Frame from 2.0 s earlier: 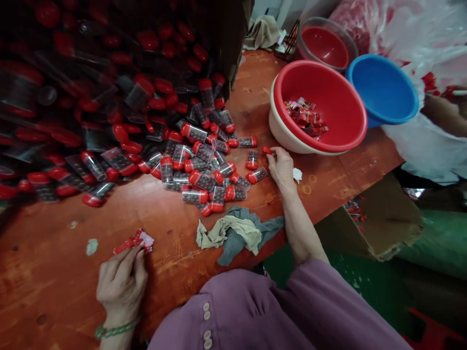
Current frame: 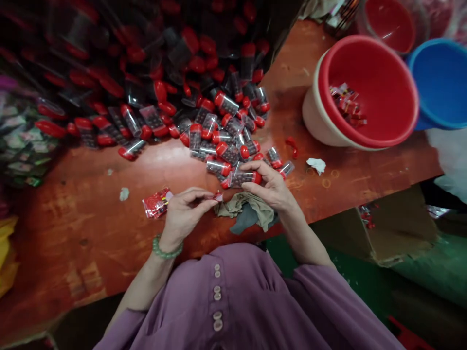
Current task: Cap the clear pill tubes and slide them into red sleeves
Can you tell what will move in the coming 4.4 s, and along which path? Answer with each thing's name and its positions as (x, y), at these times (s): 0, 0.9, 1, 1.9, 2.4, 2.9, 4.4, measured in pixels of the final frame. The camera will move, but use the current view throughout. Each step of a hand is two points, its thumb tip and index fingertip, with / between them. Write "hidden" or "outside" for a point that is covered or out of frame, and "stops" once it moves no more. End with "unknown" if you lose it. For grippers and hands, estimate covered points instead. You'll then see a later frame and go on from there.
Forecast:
clear pill tube with red cap: (245, 178) (229, 202) (232, 196) (218, 210) (233, 209) (213, 210) (212, 211)
red printed sleeve: (214, 197) (206, 209) (206, 208) (199, 210) (191, 213) (188, 215) (184, 220)
left hand: (216, 198)/(214, 198) (213, 209)/(212, 209) (209, 207)/(209, 206) (200, 217)/(200, 222) (196, 218)/(190, 220) (192, 221)/(185, 222) (195, 220)/(200, 217)
right hand: (241, 183)/(239, 168) (223, 209)/(215, 205) (224, 204)/(218, 192) (208, 221)/(209, 213) (221, 211)/(225, 205) (197, 227)/(190, 217) (199, 229)/(196, 220)

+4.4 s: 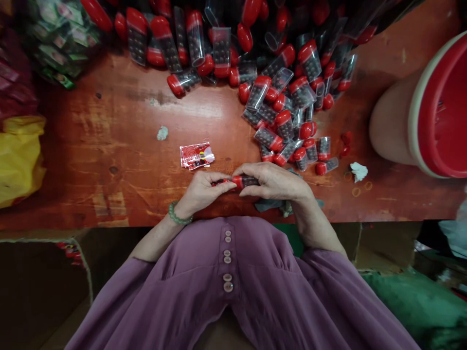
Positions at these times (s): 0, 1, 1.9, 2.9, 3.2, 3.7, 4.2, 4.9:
clear pill tube with red cap: (245, 181) (233, 176) (224, 167) (220, 162) (216, 160) (217, 159) (211, 157) (211, 156)
red printed sleeve: (223, 181) (217, 168) (201, 150) (207, 136) (203, 137) (209, 143) (202, 132) (198, 139)
left hand: (236, 184)/(238, 183) (232, 171)/(230, 173) (217, 158)/(217, 160) (223, 147)/(224, 155) (217, 142)/(220, 149) (222, 152)/(221, 149) (209, 136)/(213, 149) (210, 142)/(209, 140)
right hand: (238, 194)/(235, 184) (234, 166)/(231, 167) (231, 174)/(223, 167) (215, 176)/(215, 159) (213, 173)/(211, 160) (214, 172)/(213, 162) (210, 167)/(206, 156) (205, 168)/(201, 154)

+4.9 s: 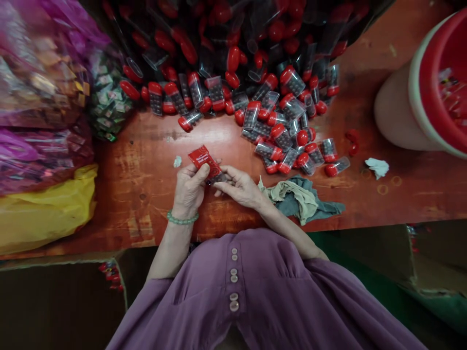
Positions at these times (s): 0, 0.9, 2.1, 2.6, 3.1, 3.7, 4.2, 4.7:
clear pill tube with red cap: (217, 174) (238, 174) (256, 192) hidden hidden hidden hidden hidden
red printed sleeve: (204, 162) (229, 163) (257, 200) hidden hidden hidden hidden hidden
clear pill tube with red cap: (337, 167) (337, 167) (337, 167) (337, 167) (337, 167) (329, 143) stops
left hand: (213, 163)/(214, 161) (239, 169)/(236, 162) (269, 199)/(265, 186) unknown
right hand: (214, 185)/(210, 173) (227, 185)/(224, 175) (251, 205)/(252, 192) (318, 166)/(316, 161) (333, 160)/(341, 154) (312, 161)/(304, 161) (302, 176)/(304, 174) (305, 181)/(305, 172)

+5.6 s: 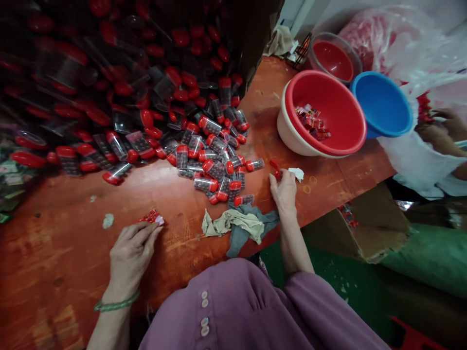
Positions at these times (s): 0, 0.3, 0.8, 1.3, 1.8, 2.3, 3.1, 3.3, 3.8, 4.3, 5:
clear pill tube with red cap: (244, 200) (244, 200) (244, 200) (247, 201) (190, 232) (179, 245) (185, 251) (185, 251) (180, 255) (174, 244) (173, 234)
red printed sleeve: (152, 218) (152, 218) (152, 218) (154, 218) (176, 238) (171, 248) (176, 256) (177, 253) (168, 253) (157, 242) (163, 226)
left hand: (159, 228)/(160, 224) (159, 227)/(159, 217) (153, 223)/(155, 225) (152, 225)/(155, 224) (170, 248)/(168, 246) (170, 254)/(167, 251) (181, 261)/(186, 250) (181, 257)/(186, 255) (169, 258)/(174, 242) (162, 252)/(168, 248) (163, 239)/(171, 235)
right hand: (273, 175)/(276, 174) (249, 224)/(249, 217) (248, 223)/(257, 225) (244, 204)/(247, 201) (194, 236)/(185, 221) (181, 253)/(168, 242) (182, 261)/(173, 256) (180, 263)/(176, 257) (178, 263)/(172, 255) (170, 249)/(166, 238) (170, 235)/(167, 226)

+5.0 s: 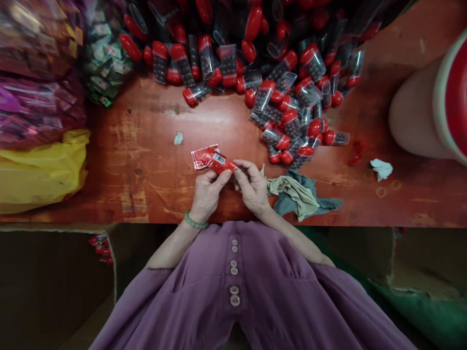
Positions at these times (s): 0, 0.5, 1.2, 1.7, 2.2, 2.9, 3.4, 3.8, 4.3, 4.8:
clear pill tube with red cap: (236, 171) (232, 172) (227, 174) (226, 174) (222, 176) (221, 172) (218, 166) (214, 165) (220, 168) (216, 167)
red printed sleeve: (221, 162) (215, 161) (207, 160) (210, 165) (204, 167) (201, 159) (199, 152) (194, 154) (202, 158) (202, 162)
left hand: (230, 171)/(231, 172) (227, 171)/(225, 168) (217, 170)/(217, 165) (222, 172)/(224, 170) (214, 167)/(215, 163) (208, 164)/(218, 164) (207, 162)/(216, 163) (203, 156)/(214, 155) (211, 163)/(222, 160) (208, 165)/(210, 161)
right hand: (235, 171)/(230, 163) (228, 175)/(227, 166) (225, 183)/(221, 165) (224, 182)/(220, 162) (218, 185)/(215, 166) (214, 178)/(220, 168) (209, 173)/(217, 163) (212, 176)/(215, 160) (217, 178)/(223, 167) (214, 178)/(221, 166)

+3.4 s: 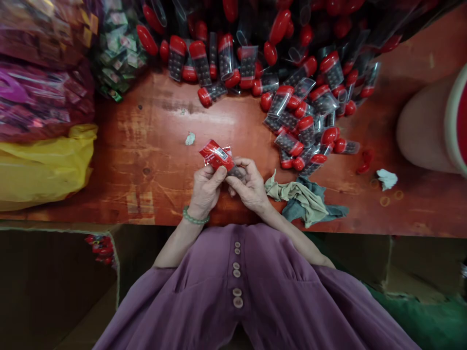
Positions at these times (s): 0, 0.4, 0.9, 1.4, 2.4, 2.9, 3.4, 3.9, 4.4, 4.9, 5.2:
clear pill tube with red cap: (235, 170) (231, 169) (238, 173) (232, 171) (223, 175) hidden hidden hidden hidden hidden hidden
red printed sleeve: (217, 156) (212, 157) (221, 162) (220, 165) (224, 173) hidden hidden hidden hidden hidden hidden
left hand: (227, 167)/(232, 166) (224, 160)/(231, 158) (232, 168)/(240, 164) (228, 170)/(226, 164) (228, 180)/(231, 180) unknown
right hand: (225, 177)/(231, 166) (230, 181)/(230, 163) (234, 183)/(239, 171) (230, 182)/(236, 170) (235, 186)/(238, 177) (244, 205)/(239, 193) (290, 189)/(285, 187) (294, 178)/(294, 179) (285, 145)/(281, 129) (268, 171)/(264, 166) (272, 177)/(267, 172)

